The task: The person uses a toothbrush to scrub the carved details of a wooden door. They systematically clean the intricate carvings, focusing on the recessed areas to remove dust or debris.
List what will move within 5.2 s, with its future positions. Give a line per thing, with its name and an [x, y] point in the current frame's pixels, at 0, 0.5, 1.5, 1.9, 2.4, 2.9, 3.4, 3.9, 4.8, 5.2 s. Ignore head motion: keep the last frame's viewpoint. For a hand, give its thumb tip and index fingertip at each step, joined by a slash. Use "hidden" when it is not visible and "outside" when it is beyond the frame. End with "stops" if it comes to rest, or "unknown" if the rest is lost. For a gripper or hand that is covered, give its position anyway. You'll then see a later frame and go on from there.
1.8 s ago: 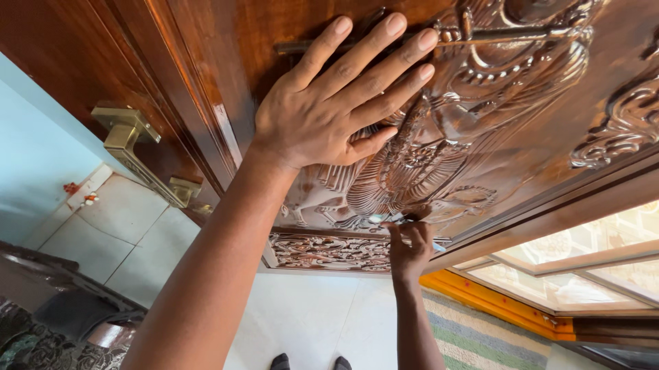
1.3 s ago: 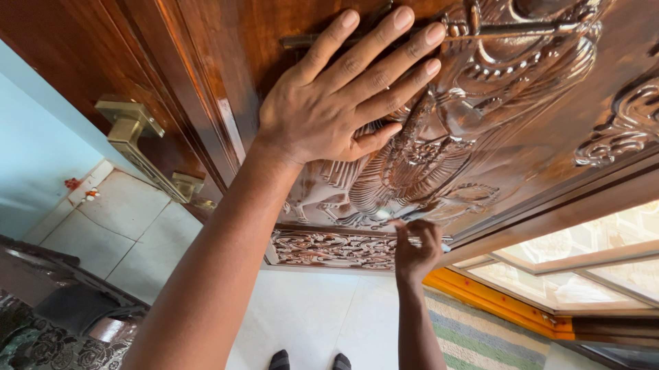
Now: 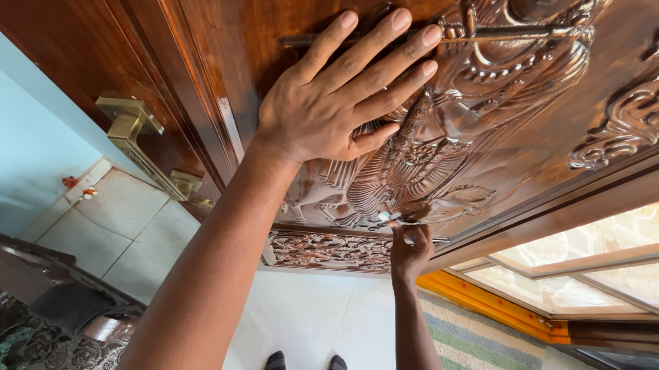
light blue and white toothbrush: [411, 229] [409, 233] [404, 239] [416, 223] [413, 224] [388, 228] [370, 240] [363, 236] [376, 235] [369, 240]
left hand: [380, 128]/[416, 71] [380, 126]/[416, 72] [374, 123]/[413, 72] [385, 123]/[425, 67] [407, 124]/[435, 61] [407, 121]/[434, 64] [401, 124]/[424, 66] [391, 131]/[416, 77] [394, 129]/[439, 58] [394, 125]/[438, 53]
right hand: [393, 223]/[397, 231] [397, 224]/[400, 233] [384, 229]/[392, 234] [396, 212]/[405, 220] [397, 213]/[404, 221] [368, 220]/[375, 227] [356, 235]/[358, 236] [347, 232]/[355, 238] [367, 223]/[367, 233] [353, 232]/[360, 239]

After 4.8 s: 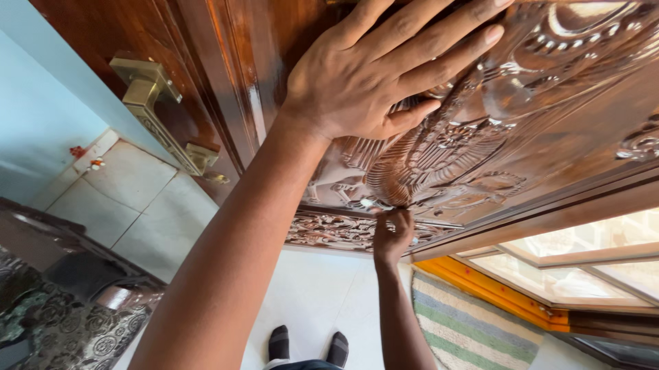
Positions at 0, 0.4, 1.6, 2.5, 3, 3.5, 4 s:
light blue and white toothbrush: [390, 220] [383, 224] [388, 220] [406, 217] [395, 226] [407, 221] [404, 229]
left hand: [436, 107]/[506, 23] [437, 103]/[505, 17] [444, 101]/[488, 39] [418, 100]/[471, 46] [442, 107]/[493, 39] [434, 107]/[477, 46] [439, 112]/[485, 39]
right hand: [381, 207]/[381, 217] [367, 215]/[374, 223] [370, 210]/[376, 220] [384, 207]/[392, 218] [373, 216]/[379, 220] [382, 213]/[394, 222] [379, 218]/[387, 223]

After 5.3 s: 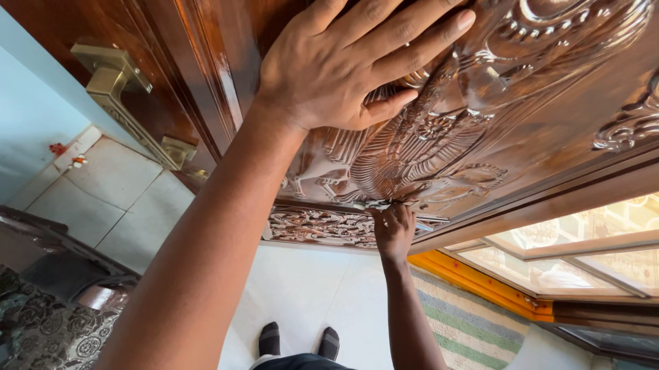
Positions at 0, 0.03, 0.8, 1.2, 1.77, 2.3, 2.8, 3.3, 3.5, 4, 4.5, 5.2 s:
light blue and white toothbrush: [393, 216] [394, 216] [407, 219] [408, 221] [417, 219] [403, 223] [402, 231] [363, 231] [347, 227] [379, 227] [388, 230] [389, 227]
left hand: [401, 89]/[457, 19] [405, 92]/[456, 24] [397, 88]/[451, 24] [400, 96]/[453, 26] [399, 100]/[436, 39] [399, 101]/[433, 36] [401, 93]/[454, 27] [385, 96]/[435, 45] [385, 95]/[436, 39] [392, 103]/[425, 43] [394, 103]/[426, 37] [385, 96]/[436, 39]
right hand: [370, 210]/[380, 216] [368, 210]/[379, 217] [385, 211]/[395, 217] [384, 213]/[394, 221] [391, 213]/[404, 219] [381, 215]/[392, 219] [390, 225]/[399, 232] [358, 224]/[362, 231] [340, 219]/[343, 227] [370, 220]/[374, 228] [380, 224]/[386, 235] [381, 223]/[384, 229]

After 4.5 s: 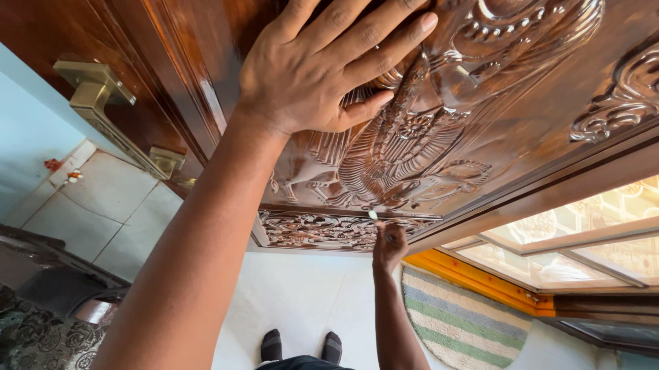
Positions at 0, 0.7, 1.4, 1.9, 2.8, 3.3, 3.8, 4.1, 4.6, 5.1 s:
light blue and white toothbrush: [386, 230] [386, 227] [387, 227] [409, 224] [420, 223] [412, 212] [403, 215] [415, 208] stops
left hand: [377, 104]/[403, 39] [369, 98]/[411, 41] [376, 102]/[417, 32] [369, 97]/[407, 38] [369, 97]/[410, 34] [371, 98]/[414, 31] unknown
right hand: [377, 224]/[384, 235] [378, 224]/[382, 229] [382, 222]/[383, 229] [399, 215]/[403, 221] [399, 210]/[411, 220] [397, 208]/[403, 217] [388, 207]/[395, 213] [396, 198]/[403, 203] [388, 196]/[399, 204] [383, 197]/[396, 204]

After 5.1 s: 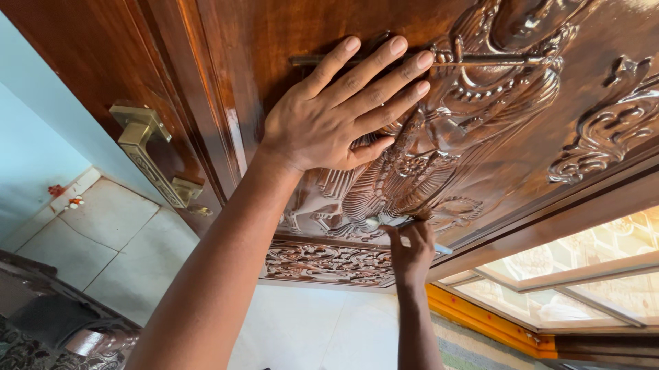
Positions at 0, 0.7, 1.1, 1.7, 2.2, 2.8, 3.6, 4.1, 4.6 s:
light blue and white toothbrush: [410, 235] [409, 226] [391, 236] [387, 214] [388, 215] [380, 212] [368, 210] [387, 171] [385, 175]
left hand: [380, 140]/[414, 89] [383, 138]/[419, 86] [381, 142]/[415, 89] [382, 142]/[413, 90] [383, 142]/[413, 90] [388, 140]/[416, 87] [379, 129]/[405, 107] [293, 108]/[336, 90] [293, 101]/[304, 78]
right hand: [383, 225]/[395, 232] [382, 219]/[394, 226] [364, 227]/[378, 233] [357, 202]/[371, 212] [357, 206]/[371, 214] [344, 206]/[362, 212] [332, 208]/[348, 212] [374, 164]/[361, 159] [368, 164]/[363, 158]

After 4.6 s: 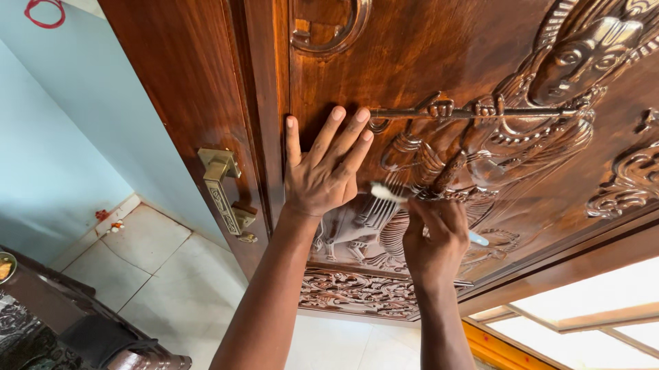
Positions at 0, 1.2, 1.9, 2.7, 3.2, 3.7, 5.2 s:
light blue and white toothbrush: [429, 214] [442, 210] [442, 214] [448, 210] [451, 200] [467, 189] [493, 226]
right hand: [413, 203]/[409, 198] [428, 199]/[423, 195] [426, 202]/[417, 204] [429, 195]/[425, 192] [434, 188]/[431, 184] [439, 171]/[430, 172] [468, 215]/[467, 210]

